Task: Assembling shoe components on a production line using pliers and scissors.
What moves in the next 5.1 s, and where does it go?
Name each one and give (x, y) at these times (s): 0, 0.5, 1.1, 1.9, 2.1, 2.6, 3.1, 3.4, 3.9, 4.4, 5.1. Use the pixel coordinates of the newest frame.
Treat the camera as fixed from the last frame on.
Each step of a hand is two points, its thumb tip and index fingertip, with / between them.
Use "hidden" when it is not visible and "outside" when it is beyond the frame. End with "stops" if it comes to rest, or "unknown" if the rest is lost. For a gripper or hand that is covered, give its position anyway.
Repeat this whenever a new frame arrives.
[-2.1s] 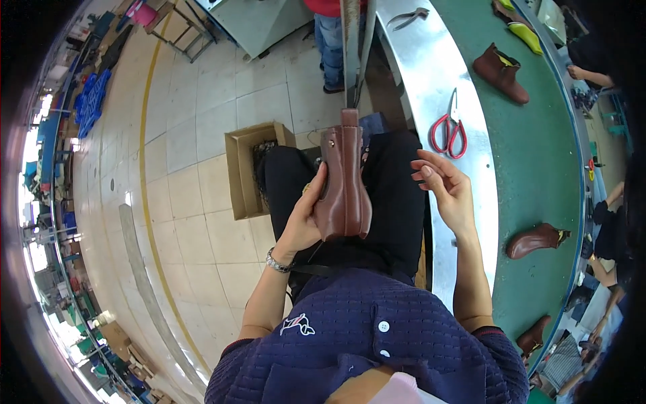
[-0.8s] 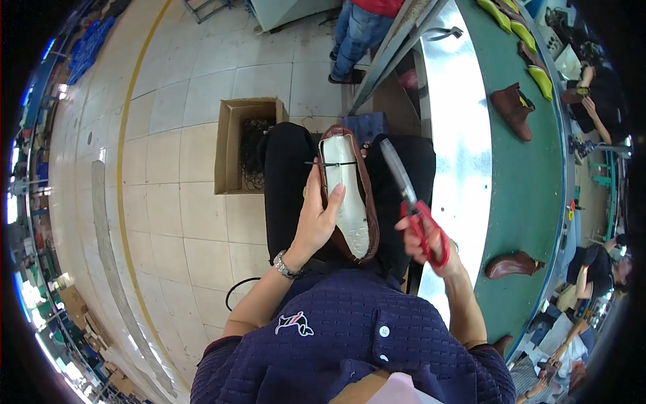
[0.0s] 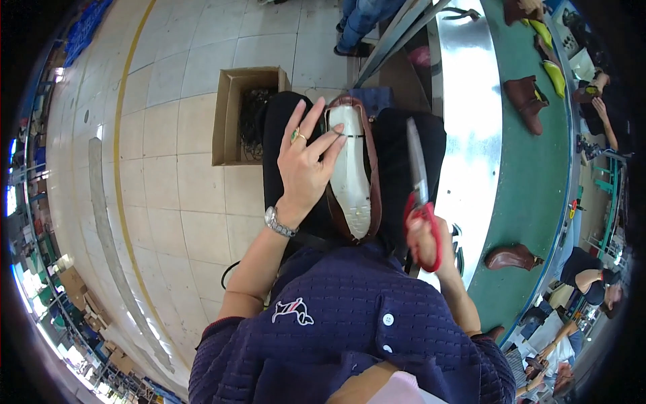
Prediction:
brown leather ankle boot: (353, 170) (353, 170) (356, 165) (326, 163) (331, 168) (332, 166) (333, 175) (333, 171) (333, 168) (332, 165) (338, 165)
red-handled scissors: (421, 202) (470, 160) stops
green-handled lasting pliers: (457, 247) (457, 247) (457, 247) (440, 238) (391, 210) (349, 195) (307, 129) (321, 126) (322, 154) (340, 198) (317, 197)
black zip tie: (345, 135) (329, 138) (213, 72) hidden hidden hidden hidden hidden hidden hidden hidden
left hand: (340, 141)/(339, 126) (323, 133)/(323, 132) (200, 94)/(195, 76) (301, 163)/(296, 154) (310, 176)/(311, 165) (311, 163)/(326, 143) (333, 149)/(334, 128) (337, 151)/(334, 126) (340, 175)/(333, 132) (311, 175)/(333, 156) (347, 222)/(349, 194)
right hand: (404, 218)/(407, 227) (465, 174)/(479, 166) (362, 219)/(385, 170) (440, 245)/(436, 224) (394, 234)/(386, 186) (368, 215)/(342, 177) (348, 154)/(297, 103) (351, 146)/(313, 103) (360, 176)/(319, 137) (381, 197)/(326, 195) (366, 204)/(307, 176)

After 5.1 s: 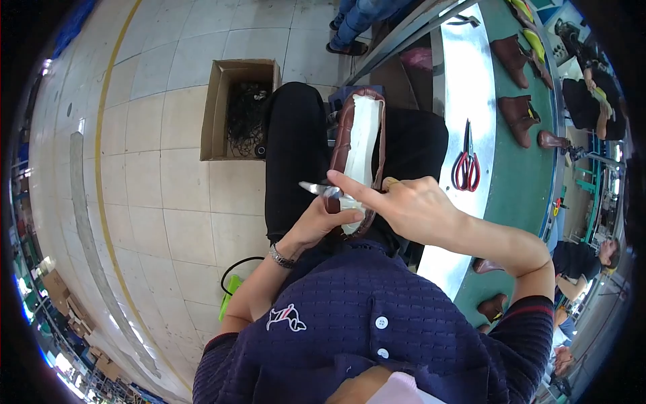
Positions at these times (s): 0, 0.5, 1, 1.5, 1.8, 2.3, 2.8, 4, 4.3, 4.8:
brown leather ankle boot: (357, 162) (359, 163) (390, 156) (419, 112) (416, 113) (411, 119) (404, 112) stops
green-handled lasting pliers: (341, 194) (353, 240) (406, 196) (454, 180) (456, 133) (450, 137) (446, 117) (443, 112) (438, 115) (432, 108)
left hand: (359, 219)/(358, 192) (365, 222)/(362, 204) (383, 234)/(384, 219) (430, 89)/(415, 85) (420, 125)/(416, 92) (407, 142)/(424, 103) (409, 137)/(423, 104) (409, 131)/(417, 110) (393, 127)/(400, 90) (398, 129)/(401, 104)
right hand: (386, 201)/(335, 172) (379, 240)/(335, 257) (421, 221)/(409, 189) (452, 187)/(456, 163) (452, 149)/(450, 116) (445, 153)/(450, 125) (448, 131)/(451, 101) (441, 136)/(446, 99) (436, 135)/(443, 104) (428, 135)/(437, 93)

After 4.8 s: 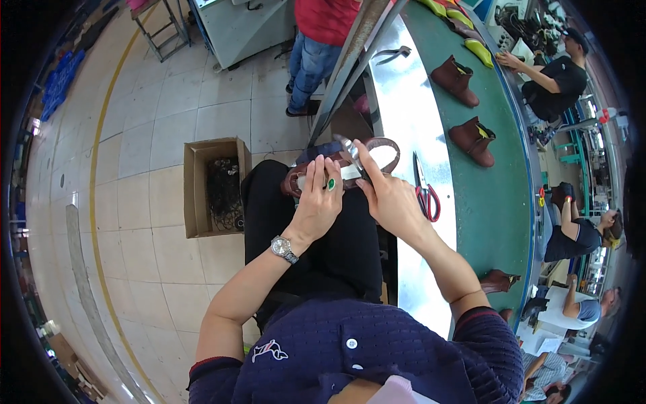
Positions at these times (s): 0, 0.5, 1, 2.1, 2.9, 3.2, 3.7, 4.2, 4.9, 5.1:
brown leather ankle boot: (341, 169) (347, 169) (349, 165) (439, 186) (439, 180) (428, 204) (313, 235) (314, 234) (320, 243) (322, 247)
green-handled lasting pliers: (358, 162) (342, 169) (396, 198) (451, 265) (451, 265) (451, 265) (451, 265) (427, 250) (351, 276) (352, 276)
left hand: (337, 188)/(334, 165) (313, 197)/(311, 164) (338, 179)/(355, 138) (407, 175)/(426, 190) (452, 163)/(442, 140) (436, 182)/(427, 156) (313, 212)/(313, 202) (315, 209)/(316, 195) (330, 222)/(328, 216) (332, 227)/(329, 222)
right hand: (364, 186)/(361, 145) (349, 187)/(346, 149) (387, 221)/(404, 190) (424, 221)/(463, 195) (416, 216)/(453, 188) (407, 247)/(451, 209) (370, 252)/(388, 226) (412, 253)/(427, 244) (346, 270)/(348, 291) (344, 265)/(355, 293)

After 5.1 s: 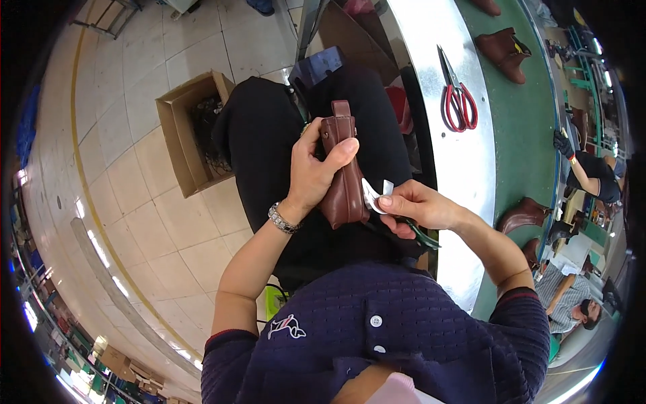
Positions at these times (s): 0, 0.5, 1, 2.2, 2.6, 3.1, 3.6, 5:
brown leather ankle boot: (343, 172) (337, 166) (340, 165) (340, 174) (342, 179) (341, 165) (344, 162) (526, 172)
green-handled lasting pliers: (394, 210) (383, 205) (380, 205) (374, 213) (386, 216) (387, 207) (457, 171) (459, 180)
left hand: (354, 142)/(346, 135) (349, 135)/(339, 130) (348, 130)/(340, 130) (346, 139)/(342, 138) (348, 141)/(347, 139) (341, 126)/(344, 128) (317, 122)/(332, 121) unknown
right hand: (379, 195)/(397, 230) (361, 205)/(401, 238) (361, 211)/(385, 229) (358, 213)/(380, 243) (372, 196)/(399, 236) (367, 193)/(388, 232) (452, 187)/(459, 168) (517, 169)/(527, 177)

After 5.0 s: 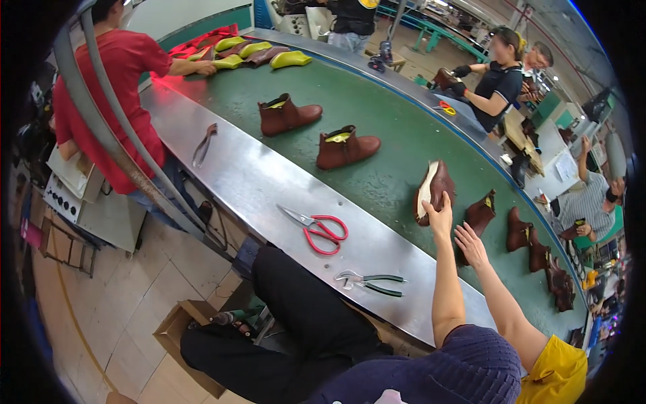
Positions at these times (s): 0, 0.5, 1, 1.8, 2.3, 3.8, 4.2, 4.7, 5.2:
brown leather ankle boot: (434, 192) (443, 202) stops
brown leather ankle boot: (346, 149) (350, 146) (346, 162) (246, 333) (242, 327) (246, 244) (322, 204) (338, 213) (340, 216)
right hand: (422, 204)/(439, 194) (314, 149)/(324, 132) (348, 137)/(350, 123) (216, 310)/(197, 284) (256, 343)/(245, 308) (310, 268)/(283, 247) (346, 209)/(329, 191) (359, 208)/(350, 195) (361, 207)/(357, 196)

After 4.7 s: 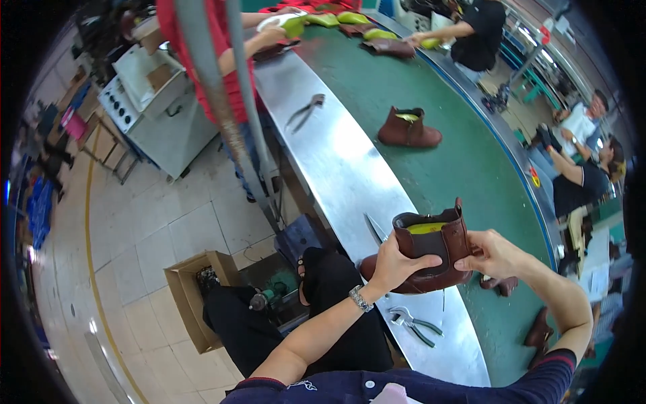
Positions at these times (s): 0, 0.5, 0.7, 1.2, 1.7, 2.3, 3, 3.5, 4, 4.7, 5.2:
brown leather ankle boot: (424, 252) (427, 255) (426, 256) (346, 284) (248, 349) (270, 344) (268, 351) stops
green-handled lasting pliers: (412, 323) (412, 323) (412, 323) (412, 323) (409, 316) (412, 330) (270, 329) (264, 325) (272, 325) (275, 324) (237, 324)
left hand: (436, 260)/(419, 228) (438, 260)/(426, 231) (422, 258)/(420, 231) (320, 283)/(359, 224) (235, 333)/(267, 321) (259, 333)/(285, 323) (247, 311)/(238, 296) (238, 308)/(235, 298) (238, 317)/(237, 307) (246, 320)/(244, 308) (243, 323)/(242, 312)
right hand: (457, 268)/(451, 248) (457, 267)/(456, 251) (443, 275)/(446, 259) (365, 351)/(385, 308) (414, 324)/(423, 303) (412, 338)/(412, 323) (288, 346)/(283, 303) (280, 340)/(273, 304) (296, 342)/(279, 306) (298, 340)/(280, 303) (278, 334)/(247, 297)

